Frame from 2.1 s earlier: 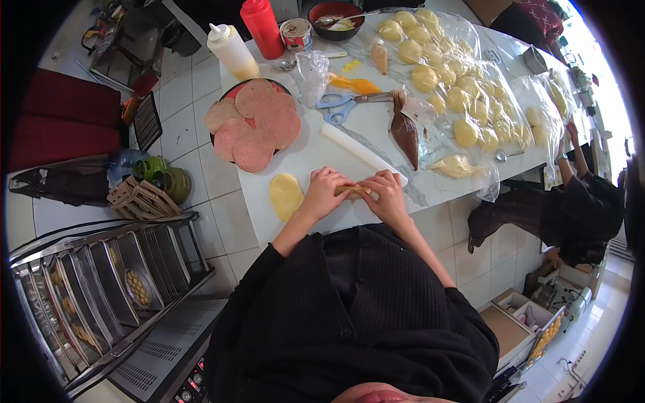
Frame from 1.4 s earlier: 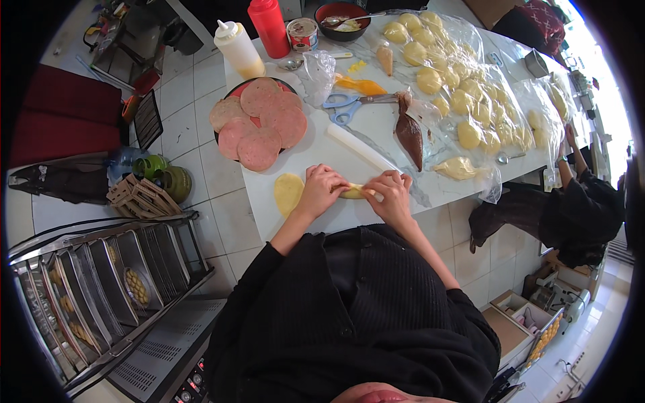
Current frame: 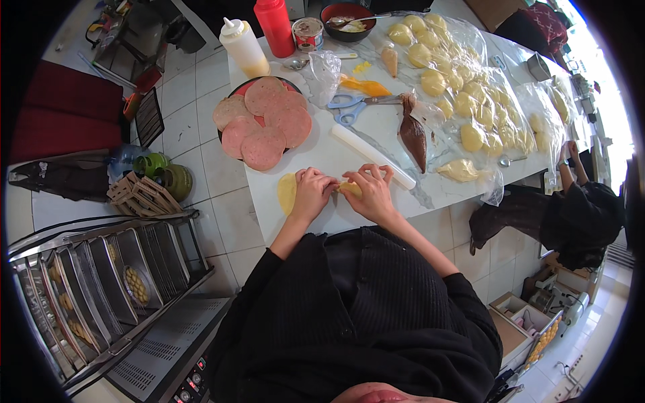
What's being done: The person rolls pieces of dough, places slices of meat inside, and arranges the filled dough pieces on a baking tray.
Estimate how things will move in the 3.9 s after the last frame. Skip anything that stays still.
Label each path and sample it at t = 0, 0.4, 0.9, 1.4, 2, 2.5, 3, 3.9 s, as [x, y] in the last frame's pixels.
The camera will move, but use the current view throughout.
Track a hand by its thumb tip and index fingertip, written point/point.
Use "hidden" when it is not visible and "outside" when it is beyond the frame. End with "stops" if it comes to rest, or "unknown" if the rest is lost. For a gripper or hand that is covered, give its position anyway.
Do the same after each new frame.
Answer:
filled dough roll: [350, 188] [349, 188] [351, 191] [354, 190] [362, 193] [364, 192] [365, 191] [355, 190]
left hand: [337, 187]/[336, 184] [337, 188]/[336, 183] [345, 188]/[343, 180] [346, 193]/[348, 185] [363, 197]/[364, 189] [362, 199]/[365, 194] [365, 202]/[366, 194] [341, 200]/[344, 181]
right hand: [347, 186]/[348, 184] [346, 186]/[347, 184] [357, 189]/[356, 184] [365, 192]/[363, 189] [374, 197]/[373, 194] [382, 196]/[383, 192] [376, 197]/[376, 194] [375, 202]/[372, 186]

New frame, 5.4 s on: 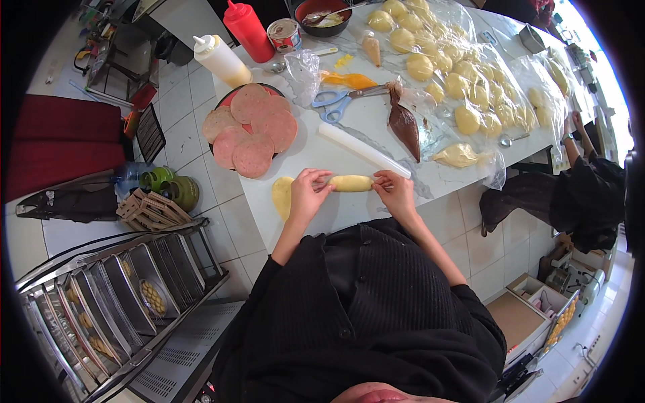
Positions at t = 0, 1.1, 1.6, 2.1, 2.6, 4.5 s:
filled dough roll: [351, 183] [349, 179] [351, 177] [388, 179] [413, 232] [349, 189]
left hand: [334, 186]/[333, 176] [337, 187]/[340, 168] [332, 192]/[327, 173] [337, 243]/[337, 235] [364, 233]/[353, 219] [344, 194]/[339, 191]
right hand: [376, 184]/[375, 177] [356, 193]/[348, 167] [360, 184]/[351, 171] [393, 181]/[376, 173] [418, 233]/[402, 226] [356, 187]/[353, 183]

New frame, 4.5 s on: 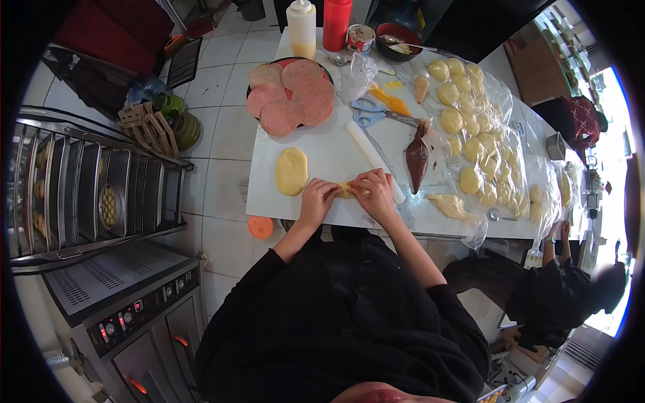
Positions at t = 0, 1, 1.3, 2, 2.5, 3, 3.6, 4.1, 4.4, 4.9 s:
filled dough roll: [346, 189] [340, 188] [340, 189] [342, 189] [341, 189] [340, 188] [350, 186] [358, 186] stops
left hand: [339, 191]/[336, 187] [335, 188]/[330, 180] [334, 189]/[330, 174] [335, 191]/[336, 183] [335, 191]/[334, 181] [336, 191]/[335, 176] [345, 189]/[343, 183] [352, 188]/[351, 183] [355, 188]/[354, 182] [358, 187]/[356, 181]
right hand: [352, 190]/[352, 186] [344, 189]/[343, 184] [342, 189]/[341, 185] [349, 189]/[348, 182] [348, 189]/[349, 182] [343, 191]/[343, 184] [358, 190]/[358, 184] [365, 188]/[365, 183] [370, 188]/[369, 184] [375, 190]/[375, 184]

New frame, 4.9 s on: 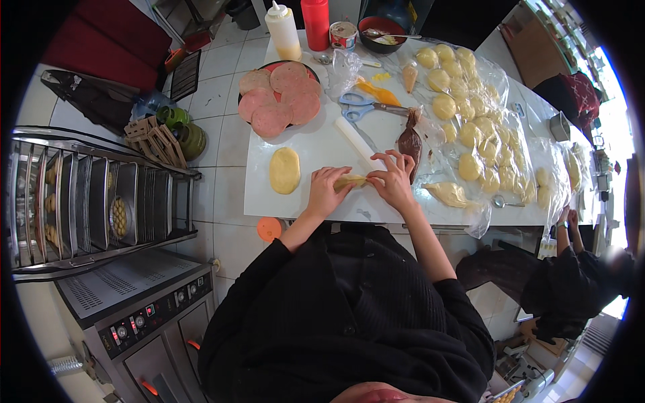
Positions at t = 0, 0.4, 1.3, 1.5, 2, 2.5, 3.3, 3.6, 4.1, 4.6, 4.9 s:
filled dough roll: [352, 180] [348, 180] [347, 183] [345, 182] [340, 183] [339, 183] [342, 183] [344, 183] [349, 183] [350, 182] [355, 180]
left hand: [352, 182]/[349, 176] [345, 182]/[342, 177] [343, 184]/[341, 180] [336, 185]/[334, 180] [335, 183]/[332, 179] [330, 184]/[328, 180] [337, 184]/[335, 174] [343, 184]/[340, 179] [346, 184]/[343, 179] [351, 183]/[348, 179] [352, 183]/[350, 179]
right hand: [370, 183]/[369, 178] [371, 183]/[371, 178] [355, 184]/[355, 179] [351, 184]/[351, 179] [348, 183]/[348, 179] [343, 183]/[343, 178] [349, 183]/[348, 179] [354, 184]/[354, 181] [359, 182]/[360, 179] [363, 182]/[363, 179] [365, 183]/[366, 179]

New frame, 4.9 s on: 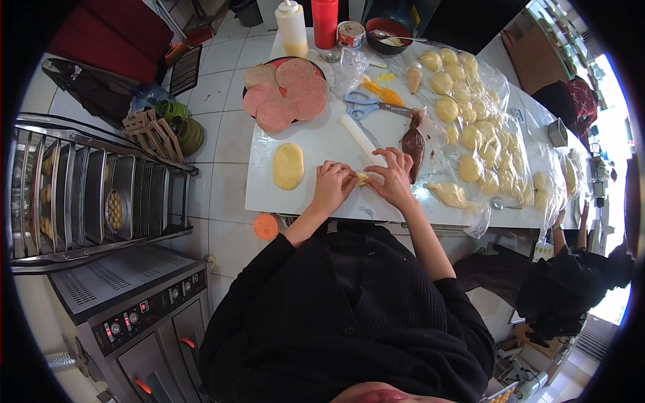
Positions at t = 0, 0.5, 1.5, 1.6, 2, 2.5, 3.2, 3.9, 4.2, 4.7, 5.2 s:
filled dough roll: [359, 178] [358, 179] [346, 179] [347, 179] [354, 174] [349, 180] [348, 177] [345, 176] [344, 175] [353, 167] [356, 154]
metal baking tray with buns: [333, 222] [333, 222] [333, 222] [333, 222] [333, 222] [333, 222] [333, 222] [333, 222] [326, 222] [340, 213] [332, 235]
left hand: [356, 181]/[354, 177] [353, 183]/[352, 176] [337, 192]/[338, 173] [337, 190]/[338, 172] [342, 178]/[340, 165] [337, 171]/[326, 165] [342, 184]/[343, 166] [316, 184]/[313, 169] [307, 219]/[303, 218] [323, 216]/[337, 220] [316, 293]/[323, 288]
right hand: [369, 181]/[369, 177] [372, 181]/[372, 177] [363, 187]/[359, 170] [364, 187]/[360, 171] [365, 177]/[366, 163] [364, 181]/[371, 175] [363, 183]/[363, 172] [349, 189]/[347, 159] [350, 188]/[345, 164] [355, 175]/[349, 159] [359, 163]/[353, 146]

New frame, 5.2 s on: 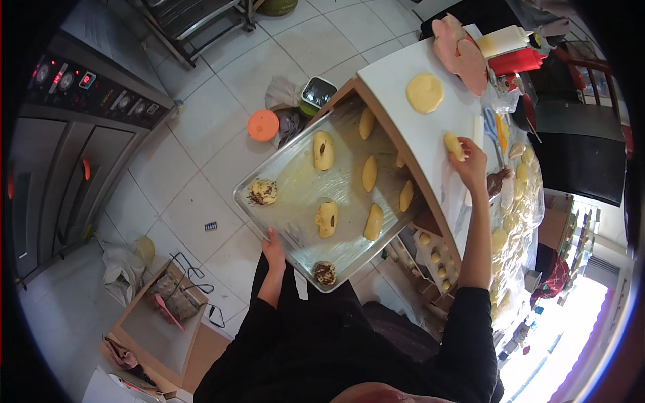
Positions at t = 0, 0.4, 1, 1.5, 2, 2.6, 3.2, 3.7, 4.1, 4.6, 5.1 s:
filled dough roll: [455, 147] [483, 154] [431, 186] [432, 180] [433, 179] [433, 188] [431, 181] hidden hidden hidden hidden
flat oval dough piece: [424, 93] [424, 93] [424, 93] [424, 93] [424, 93] [424, 93] [424, 93] [424, 93] [424, 93] [424, 93] [409, 95]
metal baking tray with buns: [338, 186] [335, 189] [333, 193] [332, 198] [333, 198] [332, 199] [332, 197] [337, 186] [356, 176] [361, 177] [361, 177]
left hand: [270, 226]/[276, 227] [254, 240]/[261, 241] [250, 247]/[252, 248] [250, 249]/[252, 253] [249, 250]/[253, 253] [250, 249]/[251, 252] [249, 248]/[252, 253] [268, 223]/[270, 222] [336, 170]/[333, 183] [379, 109]/[366, 104] [387, 107]/[384, 91]
right hand: [451, 155]/[457, 139] [477, 164]/[479, 152] [431, 187]/[442, 179] [427, 182]/[438, 172] [426, 189]/[436, 179] [433, 176]/[441, 171] [423, 192]/[430, 188] [402, 245]/[409, 236] [392, 268]/[397, 257] [428, 113]/[437, 99] [412, 90]/[417, 82]

